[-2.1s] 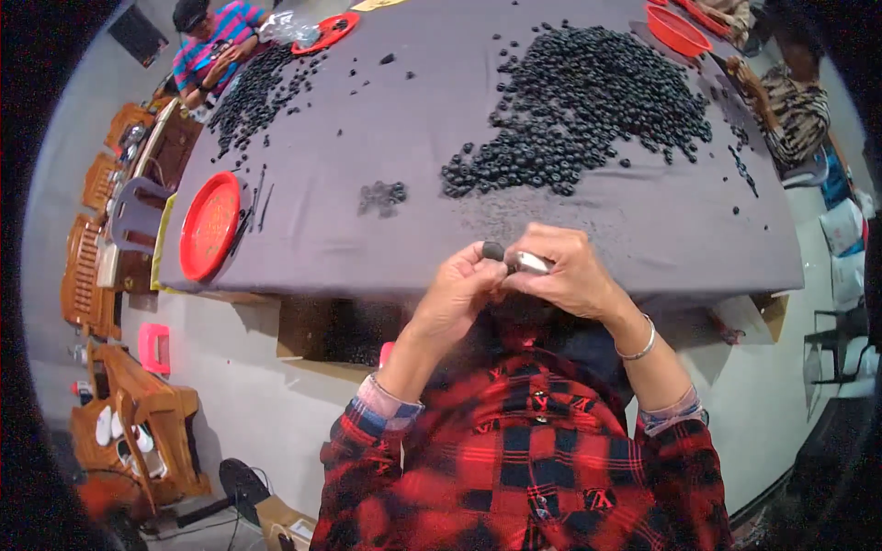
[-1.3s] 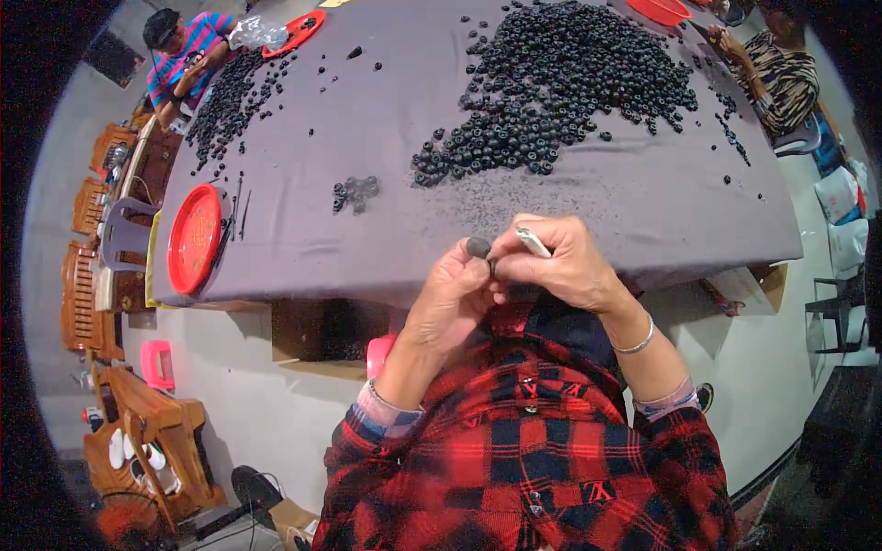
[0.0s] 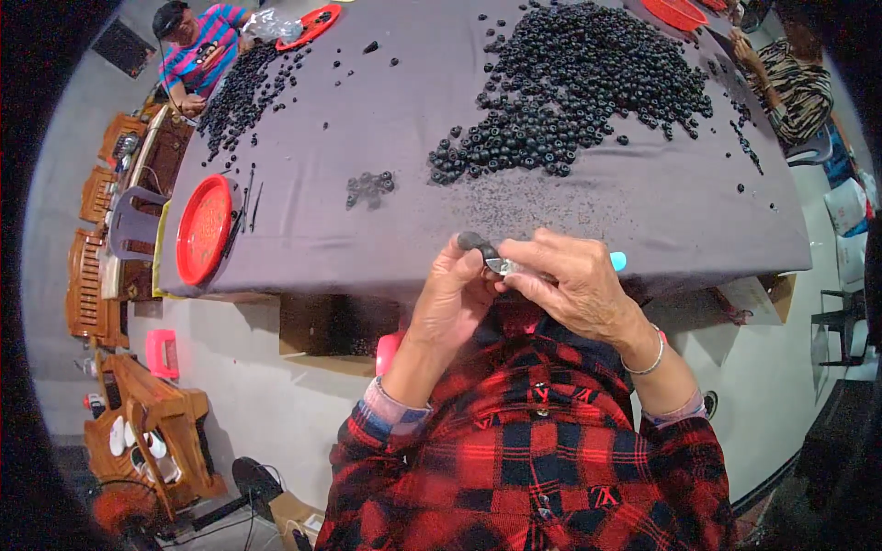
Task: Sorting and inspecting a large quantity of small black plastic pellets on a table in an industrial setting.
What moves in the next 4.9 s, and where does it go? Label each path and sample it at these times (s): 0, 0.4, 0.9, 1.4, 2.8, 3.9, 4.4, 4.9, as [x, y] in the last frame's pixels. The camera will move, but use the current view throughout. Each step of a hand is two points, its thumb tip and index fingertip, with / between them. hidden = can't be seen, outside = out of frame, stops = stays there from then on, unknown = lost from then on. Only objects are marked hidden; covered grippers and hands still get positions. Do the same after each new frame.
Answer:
small trimming knife with turquoise handle: [540, 271] [539, 267] [536, 264] [557, 239] [573, 211] [560, 232] [544, 238] [549, 265]
black plastic pellet: hidden hidden hidden hidden [444, 175] [512, 257] [494, 248] [496, 250]
left hand: [474, 249]/[472, 244] [473, 250]/[474, 243] [471, 250]/[472, 243] [472, 246]/[470, 244] [452, 188]/[442, 170] [505, 247]/[508, 238] [477, 243]/[479, 236] [481, 246]/[487, 238]
right hand: [515, 278]/[509, 253] [517, 269]/[507, 250] [510, 259]/[501, 241] [544, 238]/[532, 226] [533, 209]/[531, 209] [517, 257]/[515, 253] [536, 248]/[528, 234] [527, 268]/[519, 246]

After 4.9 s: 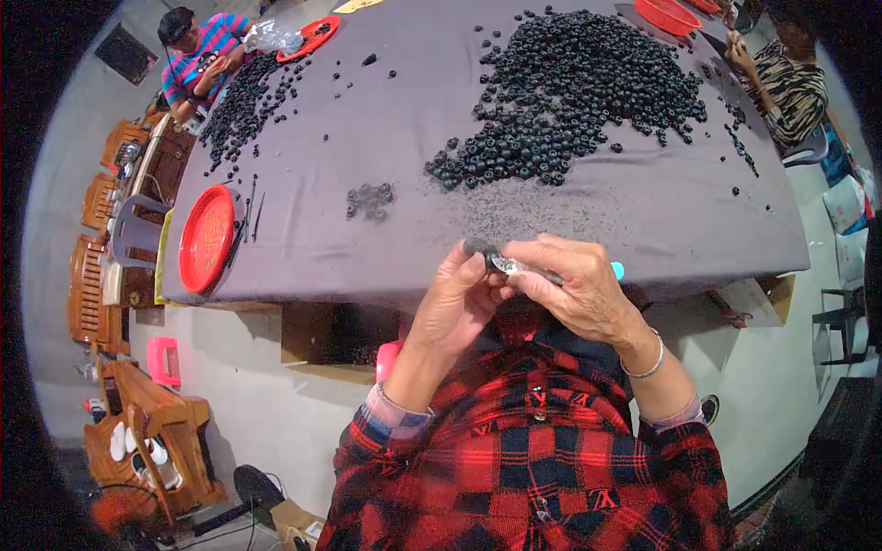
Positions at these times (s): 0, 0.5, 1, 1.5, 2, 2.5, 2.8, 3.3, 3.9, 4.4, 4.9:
small trimming knife with turquoise handle: [543, 273] [541, 274] [544, 253] [530, 205] [502, 183] [545, 247] [545, 263] [553, 244] [544, 282] [544, 275] [546, 249]
black plastic pellet: [492, 259] [491, 260] [501, 264] [421, 232] hidden hidden hidden hidden hidden hidden hidden
black plastic pellet: hidden hidden hidden hidden hidden [505, 255] [508, 271] [506, 277] [495, 265] stops
left hand: [478, 255]/[483, 247] [474, 254]/[481, 249] [486, 255]/[494, 248] [431, 236]/[431, 233] [426, 221]/[422, 217] [499, 252]/[506, 242] [495, 267]/[495, 253] [495, 277]/[490, 270] [479, 264]/[485, 253] [478, 261]/[478, 252] [487, 260]/[488, 260]
right hand: [521, 275]/[514, 254] [520, 275]/[513, 255] [522, 262]/[509, 245] [516, 212]/[528, 215] [478, 186]/[487, 178] [512, 262]/[510, 253] [514, 277]/[512, 262] [520, 265]/[516, 260] [523, 283]/[513, 262] [515, 276]/[507, 260] [530, 236]/[522, 230]

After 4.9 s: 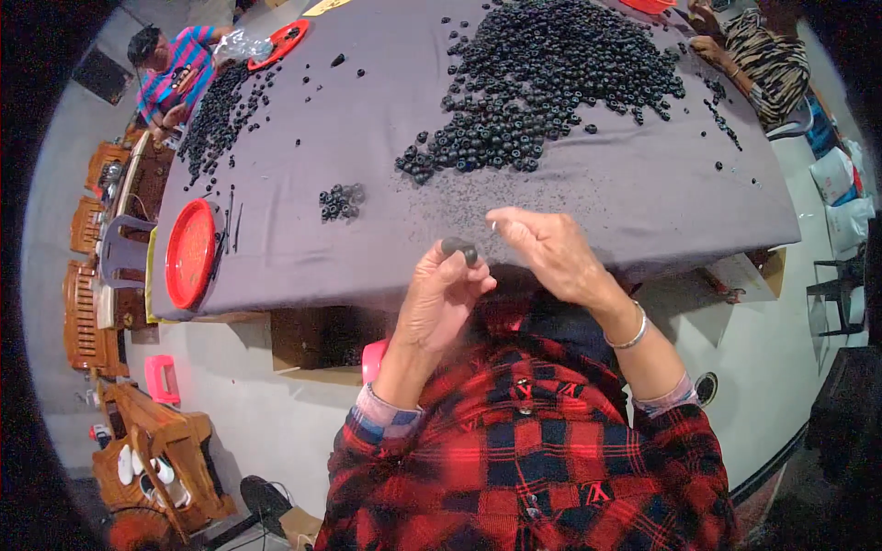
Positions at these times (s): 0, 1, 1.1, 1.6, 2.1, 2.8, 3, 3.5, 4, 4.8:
small trimming knife with turquoise handle: [521, 237] [452, 173] [450, 171] [506, 228] [520, 255] [532, 236] [505, 262] [520, 267] [506, 239] [465, 169]
black plastic pellet: [470, 255] hidden hidden [362, 215] [362, 215] [362, 215] [362, 215] [362, 215] [362, 215] hidden
black plastic pellet: hidden hidden hidden [461, 244] [483, 267] [470, 260] [463, 256] [466, 258] [471, 256] hidden
left hand: [460, 253]/[462, 253] [357, 206]/[341, 202] [358, 206]/[341, 203] [451, 250]/[452, 236] [471, 259]/[486, 240] [454, 256]/[457, 249] [447, 252]/[452, 248] [446, 252]/[449, 244] [457, 253]/[461, 246] [369, 219]/[360, 216]
right hand: [503, 225]/[496, 220] [423, 178]/[428, 169] [420, 177]/[426, 171] [471, 249]/[470, 242] [481, 280]/[476, 263] [498, 243]/[495, 237] [493, 268]/[486, 251] [495, 270]/[485, 252] [496, 245]/[487, 234] [446, 170]/[458, 168]

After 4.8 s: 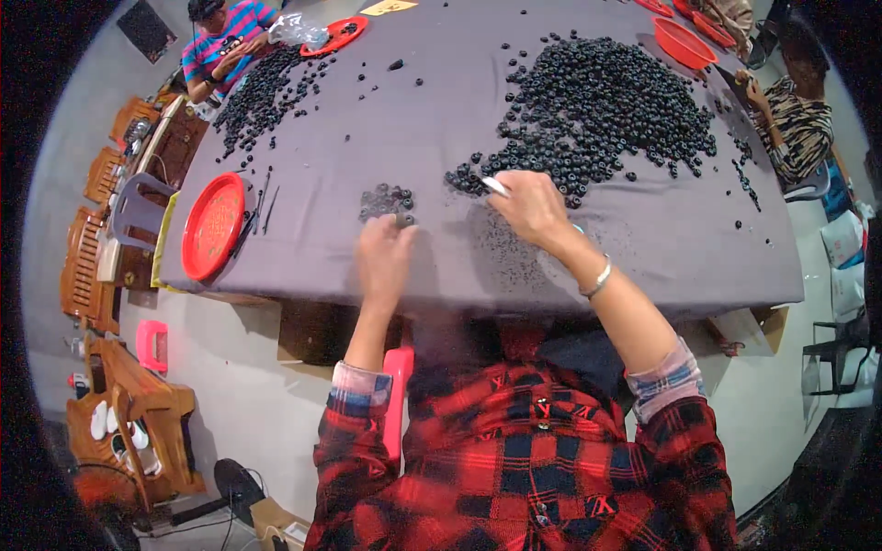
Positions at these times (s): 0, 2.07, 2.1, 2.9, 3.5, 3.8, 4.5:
small trimming knife with turquoise handle: [513, 196] [565, 286] [566, 284] [557, 294] [562, 295] [554, 280] [589, 262]
black plastic pellet: hidden [531, 292] [531, 291] [511, 278] [515, 280] [526, 289] hidden
left hand: [411, 227]/[402, 223] [521, 293]/[529, 269] [521, 294]/[528, 269] [497, 272]/[497, 265] [501, 275]/[504, 265] [516, 284]/[520, 277] [388, 227]/[379, 224]
right hand: [495, 193]/[506, 193] [530, 298]/[531, 299] [529, 299]/[530, 298] [539, 294]/[530, 276] [537, 296]/[532, 276] [539, 276]/[528, 263] [566, 256]/[576, 253]

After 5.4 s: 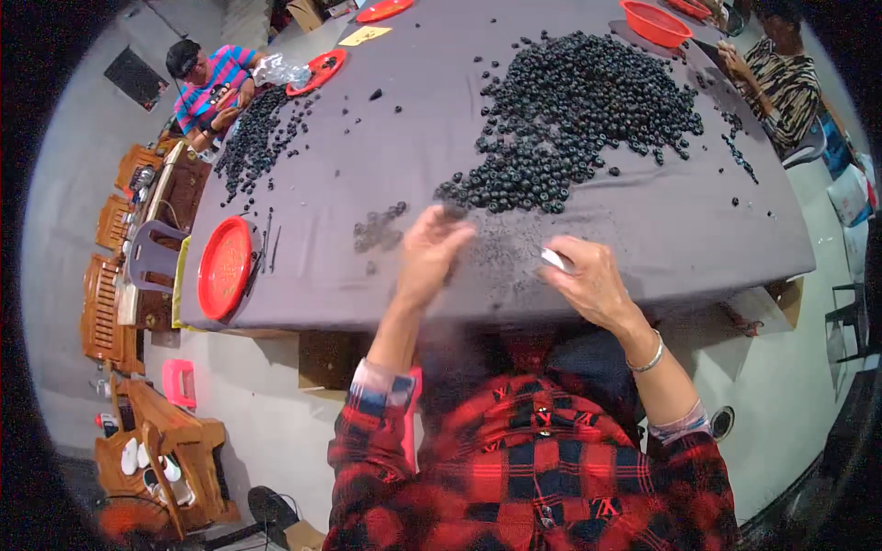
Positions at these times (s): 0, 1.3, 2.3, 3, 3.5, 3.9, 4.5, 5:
small trimming knife with turquoise handle: [558, 262] [557, 284] [559, 282] [547, 307] [547, 307] [552, 276] [517, 228] [490, 209]
black plastic pellet: [460, 218] [521, 308] [523, 311] [498, 292] [497, 292] [508, 295] [431, 266] hidden
left hand: [468, 231]/[462, 215] [513, 303]/[517, 293] [513, 302]/[522, 292] [481, 290]/[485, 288] [486, 292]/[487, 283] [494, 294]/[502, 288] [440, 267]/[437, 265] [399, 248]/[391, 246]
right hand: [545, 269]/[551, 252] [523, 298]/[518, 304] [528, 294]/[526, 302] [527, 308]/[518, 288] [525, 305]/[517, 289] [533, 283]/[528, 273] [503, 233]/[512, 240] [465, 210]/[460, 207]

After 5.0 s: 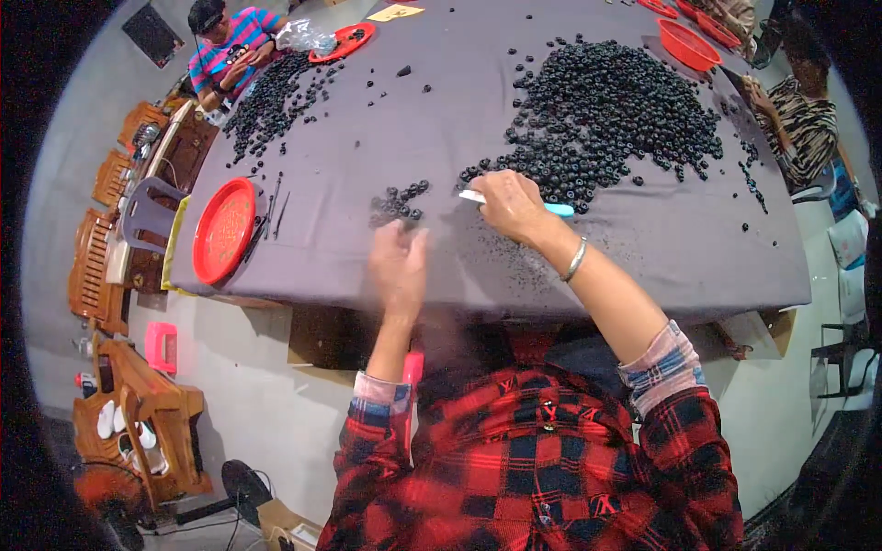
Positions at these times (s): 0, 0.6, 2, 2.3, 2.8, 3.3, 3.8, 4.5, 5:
small trimming knife with turquoise handle: [513, 202] [573, 272] [568, 301] [568, 301] [565, 285] [565, 276] [606, 268] [571, 267] [564, 279]
black plastic pellet: hidden [537, 279] [517, 277] [518, 277] [529, 283] [527, 296] hidden hidden hidden
left hand: [418, 231]/[408, 227] [524, 279]/[531, 267] [501, 277]/[503, 271] [502, 277]/[504, 271] [519, 285]/[522, 280] [516, 287]/[519, 278] [412, 211]/[400, 199] [531, 243]/[536, 245] [541, 270]/[536, 265]
right hand: [487, 200]/[482, 197] [540, 291]/[538, 274] [544, 300]/[538, 277] [544, 299]/[538, 276] [544, 284]/[534, 272] [545, 280]/[546, 280] [576, 257]/[592, 259] [556, 270]/[566, 252] [557, 282]/[553, 264]

